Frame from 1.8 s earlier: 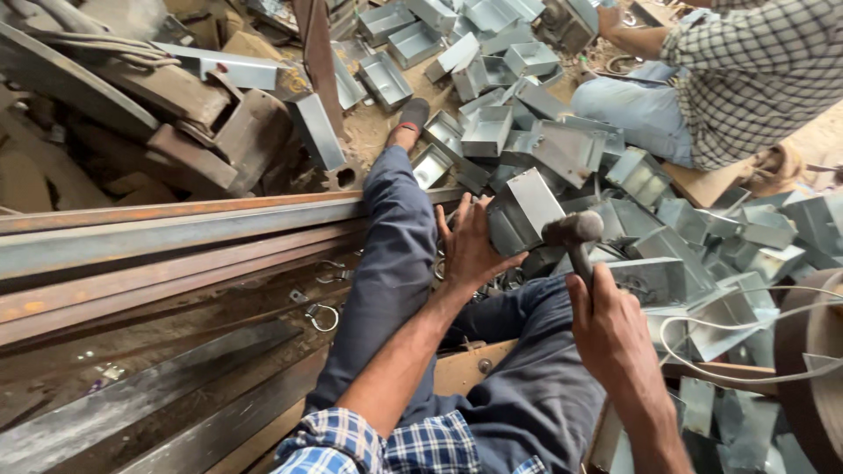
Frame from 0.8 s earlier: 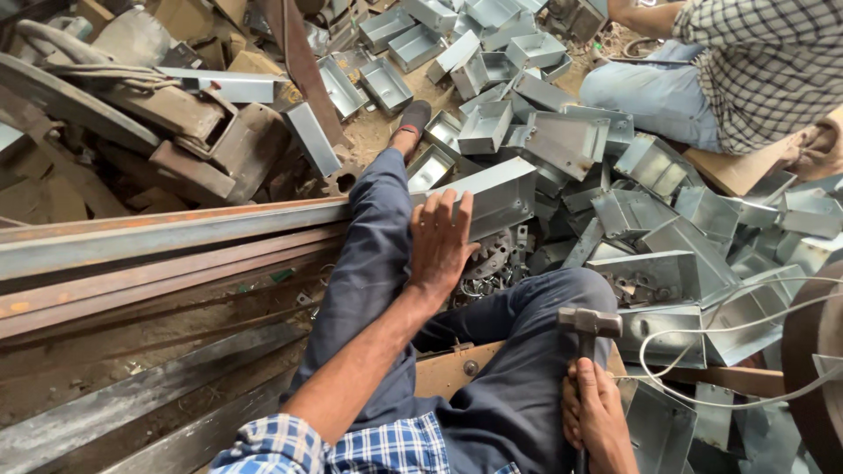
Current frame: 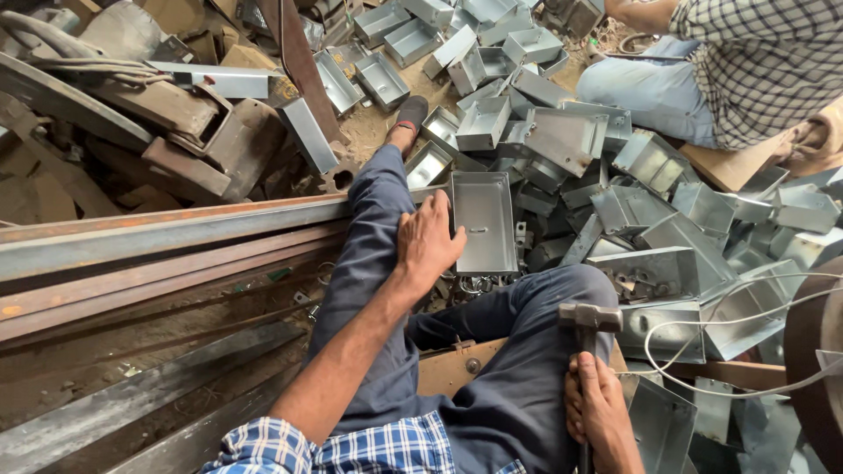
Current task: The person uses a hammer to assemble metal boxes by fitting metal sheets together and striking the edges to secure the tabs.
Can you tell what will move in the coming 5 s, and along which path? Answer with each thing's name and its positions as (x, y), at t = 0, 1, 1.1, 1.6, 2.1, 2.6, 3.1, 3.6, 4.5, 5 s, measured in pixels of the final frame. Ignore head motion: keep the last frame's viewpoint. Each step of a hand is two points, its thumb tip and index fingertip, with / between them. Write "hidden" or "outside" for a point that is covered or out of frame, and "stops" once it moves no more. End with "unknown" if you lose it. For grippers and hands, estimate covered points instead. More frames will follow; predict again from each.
small steel sledge hammer: (586, 344) (584, 346) (586, 344) (589, 346) (564, 324) (526, 261) (573, 343) (580, 332) stops
open galvanized sheet metal box: (482, 222) (457, 214) (454, 212) (460, 208) (479, 203) (475, 206) (472, 204) (471, 205) (478, 209) (482, 204)
left hand: (462, 228)/(444, 207) (440, 194)/(438, 166) (433, 197)/(431, 182) (479, 188)/(449, 155) (481, 180)/(464, 159) (479, 184)/(461, 163) (485, 224)/(467, 182) (422, 182)/(500, 189) (435, 185)/(495, 190) (443, 186)/(488, 199)
right hand: (585, 358)/(568, 371) (585, 358)/(567, 373) (585, 357)/(567, 372) (588, 358)/(570, 373) (563, 334)/(558, 357) (523, 268)/(525, 284) (576, 351)/(559, 372) (584, 341)/(563, 357) stops

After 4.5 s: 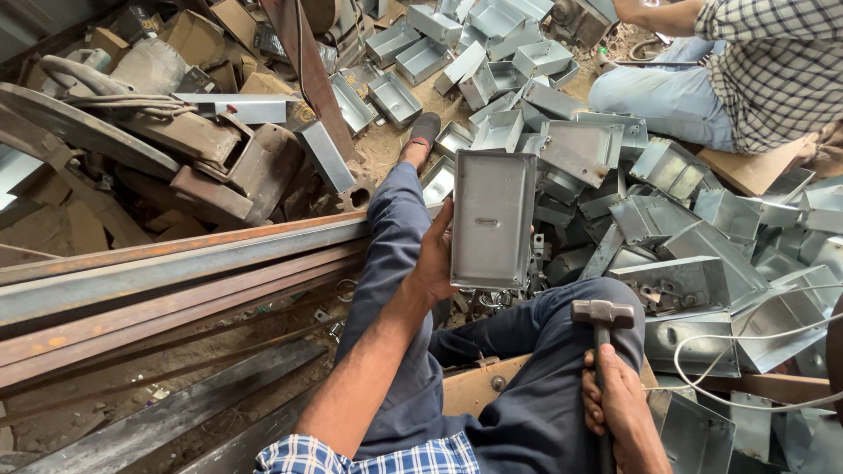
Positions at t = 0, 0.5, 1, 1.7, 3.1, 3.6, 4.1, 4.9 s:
small steel sledge hammer: (601, 338) (603, 339) (559, 300) (530, 267) (539, 292) (524, 280) (499, 286) (510, 279)
open galvanized sheet metal box: (493, 220) (497, 215) (490, 195) (491, 200) (499, 205) (513, 214) (508, 214) (522, 223)
left hand: (449, 198)/(509, 200) (457, 199)/(503, 210) (514, 207)/(488, 160) (482, 173)/(484, 166) (500, 183)/(493, 160) (518, 198)/(523, 173) (531, 210)/(513, 187) (543, 231)/(535, 201)
right hand: (606, 347)/(583, 363) (608, 347)/(584, 362) (554, 308)/(539, 315) (519, 273)/(520, 274) (532, 305)/(550, 279) (514, 294)/(531, 254) (504, 323)/(517, 308) (505, 316)/(511, 321)

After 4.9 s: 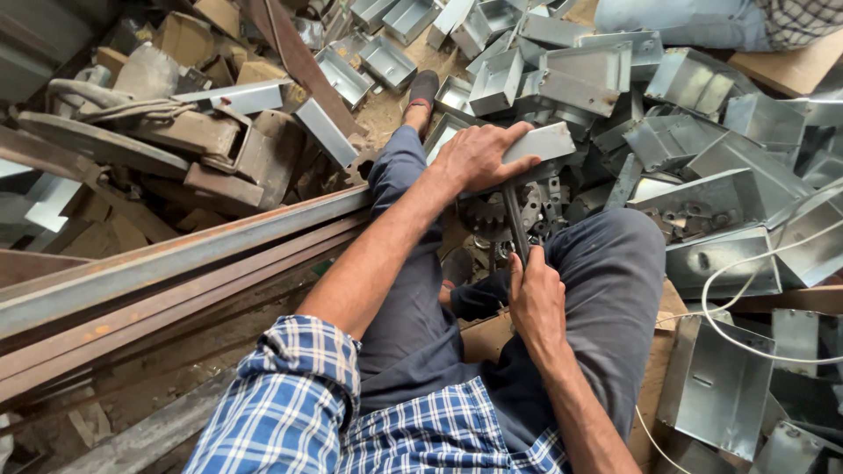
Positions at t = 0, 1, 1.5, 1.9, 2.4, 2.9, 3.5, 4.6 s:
small steel sledge hammer: (514, 217) (497, 226) (499, 224) (504, 223) (515, 221) (587, 244) (600, 235) (579, 235)
open galvanized sheet metal box: (516, 157) (515, 156) (512, 154) (503, 156) (499, 156) (511, 194) (478, 175) (492, 186)
left hand: (538, 160)/(528, 130) (535, 159)/(510, 142) (534, 164)/(504, 144) (528, 166)/(496, 146) (521, 166)/(494, 145) (502, 171)/(487, 175) (448, 166)/(461, 164) (465, 171)/(474, 190)
right hand: (513, 255)/(522, 261) (503, 266)/(517, 261) (505, 264)/(517, 260) (508, 261)/(520, 256) (515, 257)/(525, 252) (575, 283)/(569, 300) (597, 274)/(579, 280) (576, 273)/(562, 282)

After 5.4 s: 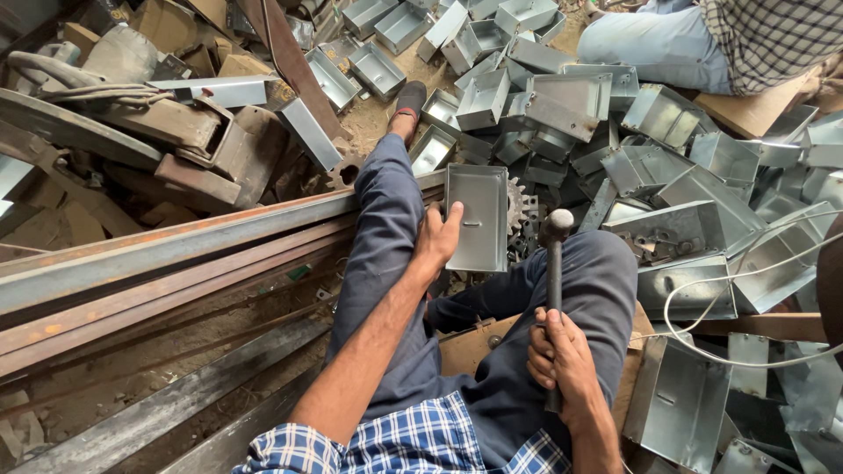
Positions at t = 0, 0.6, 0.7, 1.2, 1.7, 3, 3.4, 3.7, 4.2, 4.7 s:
small steel sledge hammer: (555, 274) (566, 281) (565, 279) (549, 272) (496, 204) (593, 284) (588, 283) (589, 284) (579, 285) (620, 293)
open galvanized sheet metal box: (476, 219) (490, 201) (503, 199) (500, 190) (495, 189) (482, 196) (486, 195) (488, 195) (483, 189) (497, 182)
left hand: (457, 206)/(438, 207) (471, 176)/(470, 181) (480, 179)/(471, 179) (488, 193)/(448, 172) (485, 193)/(448, 191) (459, 191)/(450, 156) (430, 167)/(457, 168) (446, 169)/(464, 177) (454, 177)/(444, 154) (472, 204)/(453, 171)
right hand: (555, 311)/(536, 321) (574, 314)/(551, 330) (572, 313)/(550, 329) (551, 311)/(539, 334) (507, 250)/(502, 278) (607, 316)/(584, 332) (610, 311)/(577, 323) (609, 312)/(574, 320) (591, 317)/(563, 301) (609, 319)/(584, 321)

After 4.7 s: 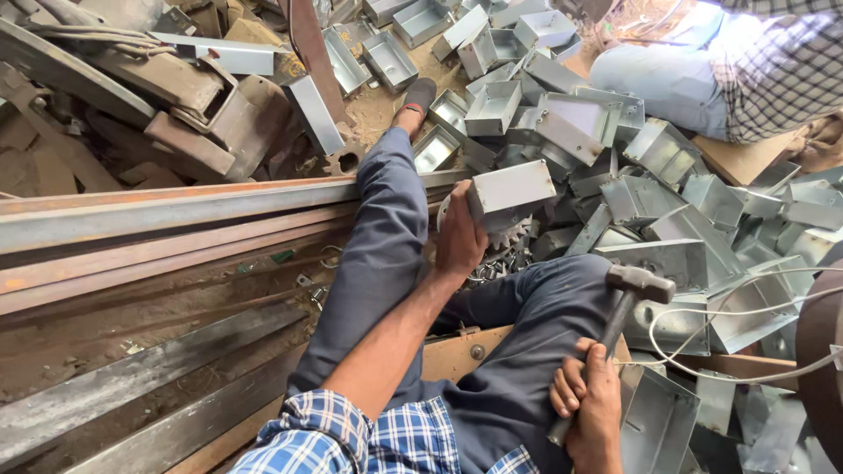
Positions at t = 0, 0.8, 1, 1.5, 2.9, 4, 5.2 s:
small steel sledge hammer: (616, 323) (662, 243) (549, 272) (654, 261) (583, 304) (578, 301) (606, 271)
open galvanized sheet metal box: (510, 196) (510, 199) (511, 194) (514, 197) (485, 190) (501, 207) (499, 213)
left hand: (482, 214)/(469, 179) (482, 217)/(465, 181) (478, 220)/(465, 178) (480, 217)/(473, 180) (496, 207)/(462, 178) (530, 248)/(528, 200) (525, 188)/(505, 194)
right hand: (603, 347)/(578, 345) (630, 309)/(597, 312) (554, 307)/(546, 326) (613, 308)/(590, 309) (587, 324)/(560, 338) (571, 324)/(547, 338) (606, 300)/(585, 322)

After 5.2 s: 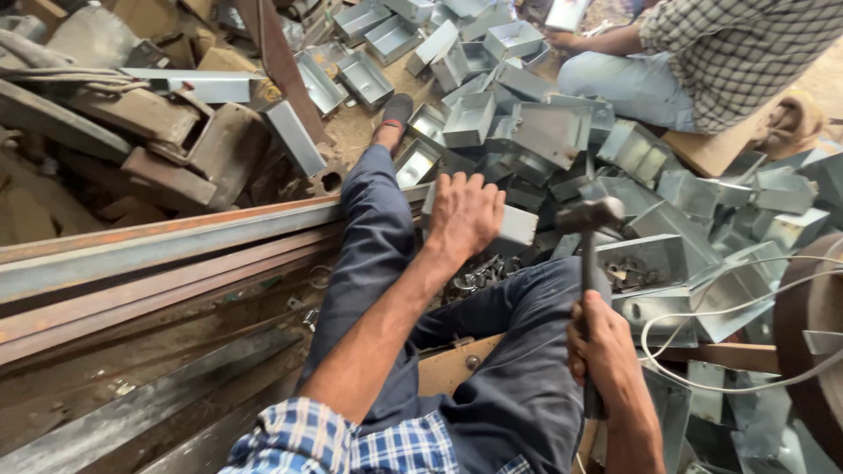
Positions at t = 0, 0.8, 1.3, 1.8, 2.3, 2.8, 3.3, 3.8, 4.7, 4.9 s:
small steel sledge hammer: (589, 267) (575, 311) (577, 311) (568, 309) (562, 298) (522, 266) (570, 312) (577, 307) (566, 307) (567, 309)
open galvanized sheet metal box: (481, 219) (493, 210) (485, 206) (478, 208) (468, 208) (471, 209) (474, 207) (457, 198) (480, 209) (481, 210)
left hand: (503, 192)/(485, 200) (490, 187)/(495, 190) (483, 202)/(459, 205) (496, 223)/(491, 173) (474, 188)/(462, 163) (474, 192)/(464, 167) (496, 218)/(458, 178) (440, 189)/(451, 189) (432, 195)/(469, 207) (434, 191)/(470, 210)
right hand: (591, 295)/(573, 319) (585, 328)/(564, 348) (587, 328)/(567, 348) (578, 325)/(559, 345) (562, 317)/(545, 338) (511, 307)/(496, 325) (568, 339)/(549, 357) (583, 327)/(562, 342) (571, 326)/(553, 345) (571, 326)/(553, 345)

